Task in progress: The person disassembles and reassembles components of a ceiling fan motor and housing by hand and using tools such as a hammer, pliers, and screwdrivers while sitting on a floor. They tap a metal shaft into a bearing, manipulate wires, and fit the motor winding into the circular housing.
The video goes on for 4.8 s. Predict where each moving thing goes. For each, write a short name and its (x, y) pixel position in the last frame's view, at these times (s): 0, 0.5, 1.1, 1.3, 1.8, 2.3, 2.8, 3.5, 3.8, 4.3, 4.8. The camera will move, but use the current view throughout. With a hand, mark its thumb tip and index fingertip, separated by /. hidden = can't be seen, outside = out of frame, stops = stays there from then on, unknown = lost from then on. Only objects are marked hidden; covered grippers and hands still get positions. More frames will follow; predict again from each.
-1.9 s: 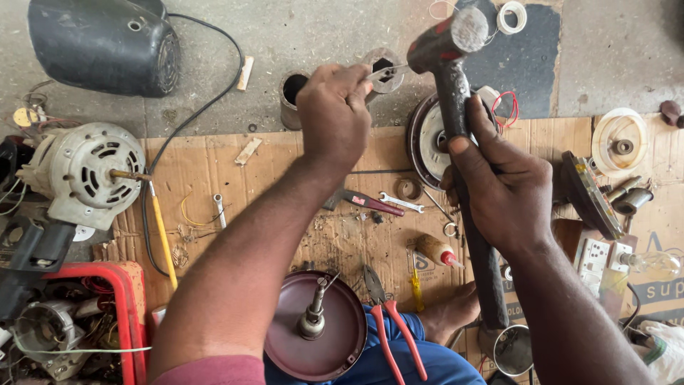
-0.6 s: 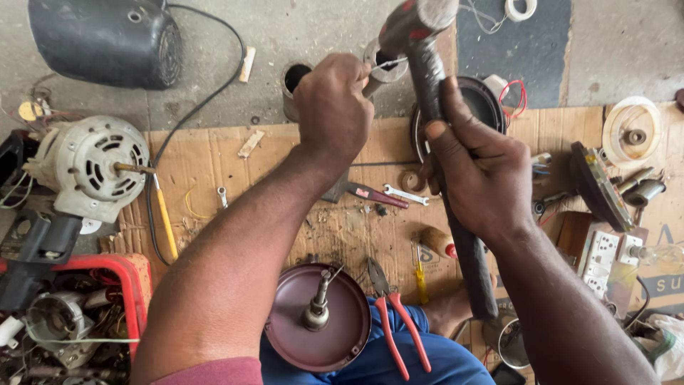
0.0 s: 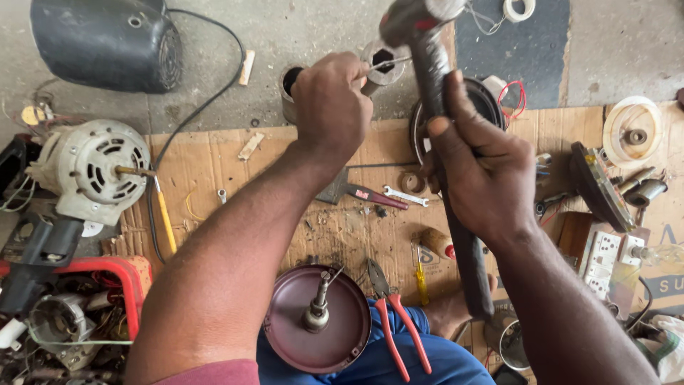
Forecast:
hammer with metal handle: (447, 150) (465, 263) (424, 324) (401, 273) stops
flat metal strip with hooked end: (385, 64) (396, 45) (402, 204) (402, 282) (454, 329) (447, 333) (450, 317) (348, 270) (345, 267) (347, 266) (374, 250)
left hand: (348, 70)/(360, 80) (367, 82)/(369, 78) (371, 237)/(376, 227) (397, 293)/(398, 288) (418, 355)/(422, 354) (432, 360)/(439, 338) (415, 327)/(439, 317) (340, 280)/(328, 264) (340, 285)/(344, 277) (340, 285)/(338, 272) (334, 282)/(330, 269)
right hand: (436, 128)/(448, 81) (452, 259)/(464, 220) (409, 304)/(414, 281) (460, 302)/(455, 260) (482, 319)/(473, 304) (464, 322)/(457, 316) (458, 315)/(454, 306) (358, 277)/(357, 275) (344, 264)/(348, 271) (342, 265)/(348, 267) (380, 231)/(377, 206)

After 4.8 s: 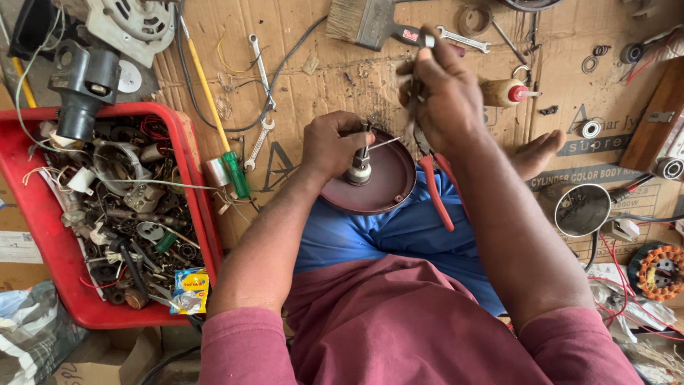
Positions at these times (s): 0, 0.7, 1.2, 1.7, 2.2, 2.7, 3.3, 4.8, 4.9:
flat metal strip with hooked end: (417, 86) (388, 89) (385, 91) (368, 117) (373, 117) (370, 121) (369, 124) (363, 133) (362, 132)
left hand: (370, 137)/(365, 124) (370, 139)/(366, 128) (371, 143)/(370, 129) (368, 138)/(370, 126) (370, 140)/(371, 127) (371, 140)/(370, 125) (372, 138)/(371, 127) (359, 179)/(354, 134) (360, 177)/(358, 143)
right hand: (425, 56)/(422, 27) (395, 60)/(412, 15) (390, 68)/(402, 25) (367, 108)/(366, 76) (375, 108)/(379, 80) (370, 121)/(372, 93) (370, 108)/(371, 100) (368, 114)/(368, 98) (364, 112)/(364, 98)

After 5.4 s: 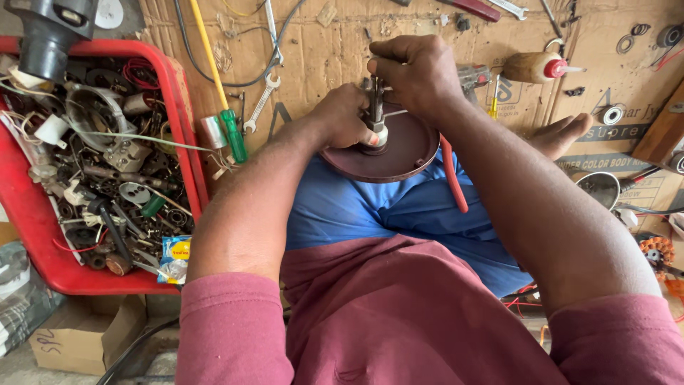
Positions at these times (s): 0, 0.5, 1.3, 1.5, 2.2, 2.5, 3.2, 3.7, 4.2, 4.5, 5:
flat metal strip with hooked end: (376, 94) (381, 100) (382, 98) (382, 101) (284, 78) (283, 92) (316, 94) (371, 108) (357, 115) (307, 97) (334, 99)
maroon fan cover with shaft: (376, 139) (374, 138) (371, 138) (373, 146) (325, 152) (323, 163) (342, 153) (367, 145) (365, 156) (348, 184) (362, 155)
red-handled pliers: (451, 169) (451, 169) (451, 169) (451, 169) (448, 136) (443, 138) (501, 123) (456, 137) (518, 112) (596, 131) (573, 147)
left hand: (376, 143)/(372, 124) (377, 143)/(373, 124) (380, 137)/(374, 125) (388, 126)/(383, 111) (299, 122)/(310, 88) (298, 132)/(303, 99) (328, 128)/(331, 107) (379, 131)/(376, 122) (366, 144)/(367, 124) (320, 149)/(330, 117) (348, 131)/(342, 115)
right hand: (373, 65)/(374, 49) (385, 78)/(385, 63) (387, 69)/(386, 65) (386, 75)/(387, 73) (417, 181)/(436, 161) (425, 170)/(446, 156) (504, 195)/(508, 138) (465, 188)/(440, 127) (500, 190)/(524, 82) (562, 173)/(602, 110) (539, 175)/(571, 141)

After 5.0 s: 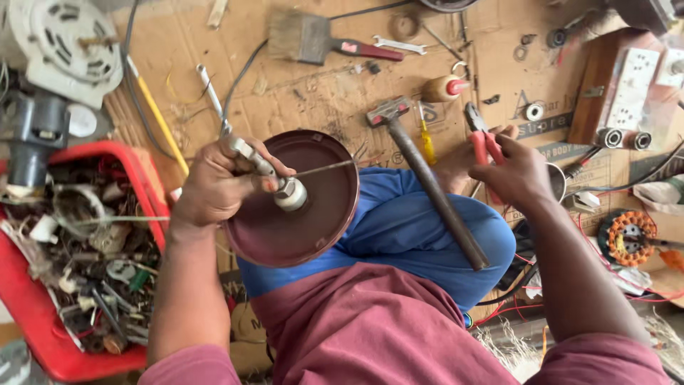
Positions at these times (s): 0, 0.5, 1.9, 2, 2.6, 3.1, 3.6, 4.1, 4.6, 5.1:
flat metal strip with hooked end: (254, 157) (303, 141) (332, 124) (321, 137) (313, 152) (289, 138) (286, 138) (286, 134) (289, 134) (263, 138)
maroon fan cover with shaft: (291, 198) (313, 174) (321, 156) (311, 162) (307, 171) (311, 163) (310, 167) (304, 166) (307, 167) (301, 171)
red-handled pliers: (483, 147) (491, 119) (444, 157) (430, 153) (436, 117) stops
long steel nail: (441, 41) (441, 41) (441, 41) (440, 43) (432, 60) (424, 79) (326, 133) (319, 142) (321, 143) (290, 147)
left hand: (274, 180)/(264, 169) (315, 158)/(312, 145) (346, 149)/(326, 123) (335, 155)/(315, 129) (320, 167)/(311, 146) (317, 163)/(314, 144) (314, 163)/(310, 142) (312, 158)/(309, 138) (313, 165)/(313, 145) (296, 167)/(299, 140)
right hand: (473, 174)/(495, 138) (431, 133)/(433, 124) (443, 122)/(448, 113) (443, 127)/(448, 120) (447, 56)/(452, 51) (430, 96)/(478, 37) (328, 127)/(339, 121) (318, 139)/(330, 135) (310, 143)/(317, 138) (310, 157)/(306, 143)

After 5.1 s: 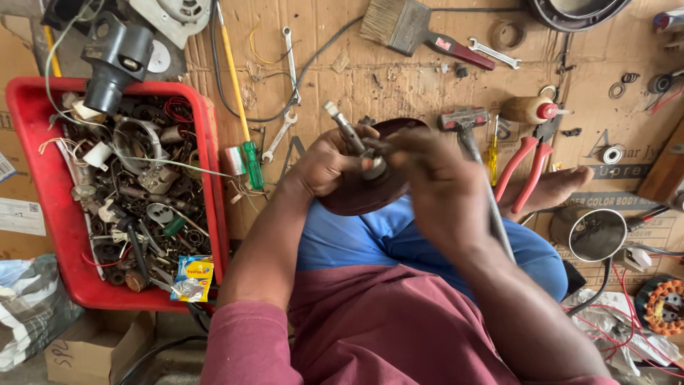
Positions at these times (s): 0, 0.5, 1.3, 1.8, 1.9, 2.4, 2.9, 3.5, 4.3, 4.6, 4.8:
flat metal strip with hooked end: (344, 125) (340, 128) (372, 131) (373, 127) (373, 122) (374, 124) (372, 123) (368, 122) (363, 135) stops
small yellow screwdriver: (493, 153) (494, 148) (496, 142) (531, 132) (483, 144) (397, 155) (394, 153) (457, 119) (485, 62) (481, 63) (484, 72)
long steel nail: (387, 145) (472, 114) (436, 93) (436, 93) (436, 93) (436, 93) (436, 93) (436, 93) (436, 93) (419, 110) (412, 137)
left hand: (369, 162)/(377, 136) (363, 170)/(373, 141) (372, 174)/(383, 160) (373, 173)/(382, 151) (375, 170)/(382, 148) (375, 171)/(381, 149) (375, 172)/(380, 152) (371, 169)/(377, 150) (373, 168)/(372, 153) stops
right hand: (400, 160)/(401, 145) (500, 108)/(518, 80) (488, 156)/(502, 149) (518, 158)/(526, 137) (498, 166)/(495, 143) (397, 164)/(396, 159) (394, 167)/(396, 155) (465, 141)/(465, 124) (428, 101)/(461, 88) (424, 105)/(449, 86) (414, 140)/(427, 135)

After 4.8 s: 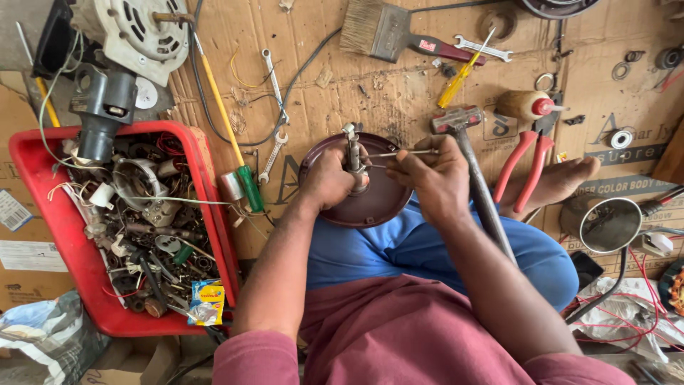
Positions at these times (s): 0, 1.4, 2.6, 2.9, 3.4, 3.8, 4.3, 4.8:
flat metal strip with hooked end: (353, 145) (370, 147) (354, 164) (350, 168) (376, 154) (386, 150) (403, 167) (390, 144)
maroon fan cover with shaft: (357, 181) (369, 182) (367, 186) (364, 184) (368, 184) (388, 181) (388, 176) (385, 160)
long steel nail: (401, 153) (386, 152) (338, 161) (324, 164) (375, 176) (411, 153) (379, 149) (359, 165)
left hand: (366, 179)/(364, 161) (374, 185)/(377, 157) (354, 143)/(346, 127) (345, 163)/(352, 140) (345, 163)/(345, 155) (352, 181)/(353, 177) (358, 180)/(354, 170) (359, 172)/(348, 164)
right hand: (405, 152)/(418, 145) (401, 146)/(409, 133) (350, 161)/(347, 157) (329, 181)/(329, 165) (384, 202)/(380, 190) (438, 148)/(444, 135) (383, 153)/(382, 140) (390, 191)/(389, 184)

